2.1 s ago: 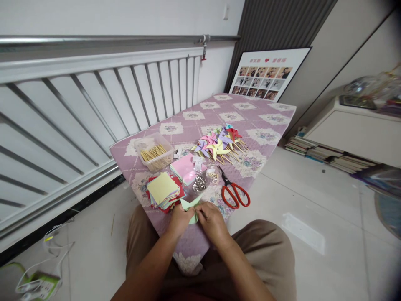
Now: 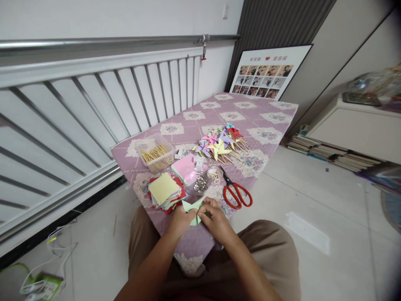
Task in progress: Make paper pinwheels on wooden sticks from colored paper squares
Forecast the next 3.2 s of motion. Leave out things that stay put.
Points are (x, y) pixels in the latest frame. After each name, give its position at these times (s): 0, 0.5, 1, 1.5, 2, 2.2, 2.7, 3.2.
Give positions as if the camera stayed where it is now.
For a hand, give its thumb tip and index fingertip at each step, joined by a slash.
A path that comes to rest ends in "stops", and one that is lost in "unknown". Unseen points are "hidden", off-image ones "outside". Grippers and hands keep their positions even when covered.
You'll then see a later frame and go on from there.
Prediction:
right hand: (200, 212)/(199, 215) (199, 212)/(201, 216) (199, 212)/(200, 205) (199, 211)/(201, 215) stops

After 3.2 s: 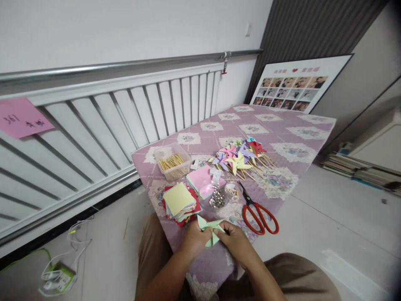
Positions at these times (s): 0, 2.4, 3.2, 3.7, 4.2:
wooden stick: hidden hidden hidden (230, 196) (249, 216)

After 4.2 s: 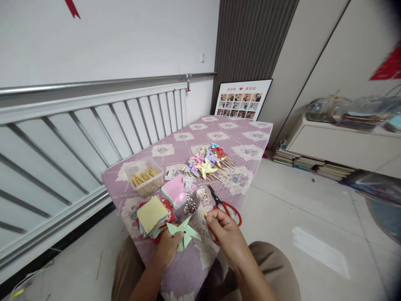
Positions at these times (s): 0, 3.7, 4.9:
light green paper pinwheel: (184, 232) (181, 227) (169, 240)
wooden stick: (206, 214) (198, 216) (175, 235)
left hand: (185, 231)/(183, 232) (183, 227)/(182, 227) (169, 236)/(167, 239)
right hand: (206, 213)/(209, 222) (200, 219)/(199, 226) (180, 239)/(182, 250)

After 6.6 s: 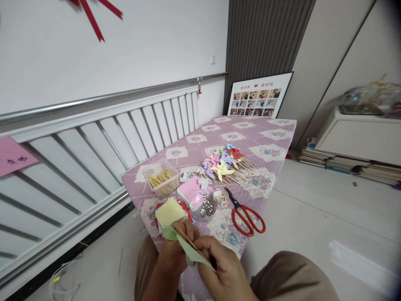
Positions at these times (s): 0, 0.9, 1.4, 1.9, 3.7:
light green paper pinwheel: (184, 244) (186, 244) (187, 245) (187, 245) (195, 222)
left hand: (186, 238)/(180, 241) (189, 238)/(183, 243) (189, 237)/(182, 244) (186, 235)/(183, 243) (195, 219)/(195, 220)
right hand: (201, 254)/(193, 255) (202, 250)/(195, 254) (201, 254)/(195, 256) (200, 255)/(192, 250) (199, 229)/(198, 240)

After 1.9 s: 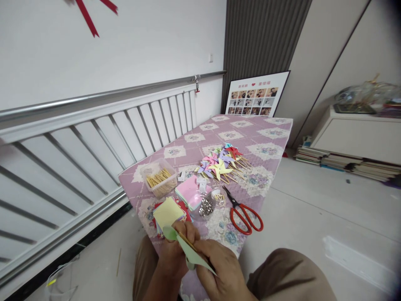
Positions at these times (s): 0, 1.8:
light green paper pinwheel: (185, 247) (193, 222)
left hand: (184, 236)/(181, 244) (193, 220)/(193, 220)
right hand: (199, 256)/(190, 251) (197, 229)/(196, 240)

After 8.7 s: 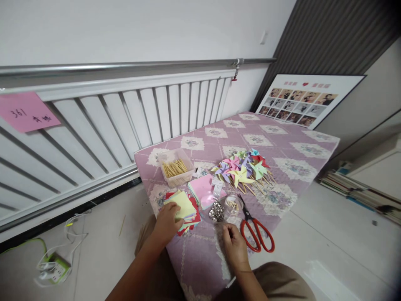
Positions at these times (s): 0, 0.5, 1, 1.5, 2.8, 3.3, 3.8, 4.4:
yellow paper square with slits: (180, 205) (181, 203) (179, 204) (180, 202) (204, 216) (212, 215) (208, 211) (202, 207)
red-handled scissors: (253, 228) (253, 228) (253, 228) (253, 228) (253, 228) (253, 228) (252, 228) (257, 244)
left hand: (180, 219)/(181, 209) (180, 215)/(182, 211) (173, 206)/(175, 207) (170, 207)/(174, 204) (188, 220)/(191, 209) (212, 218)/(213, 217) unknown
right hand: (224, 227)/(222, 229) (224, 227)/(223, 230) (225, 227)/(222, 229) (225, 226)/(223, 229) (216, 224)/(211, 215) (221, 225)/(217, 220) (255, 236)/(253, 227) (258, 248)/(263, 234)

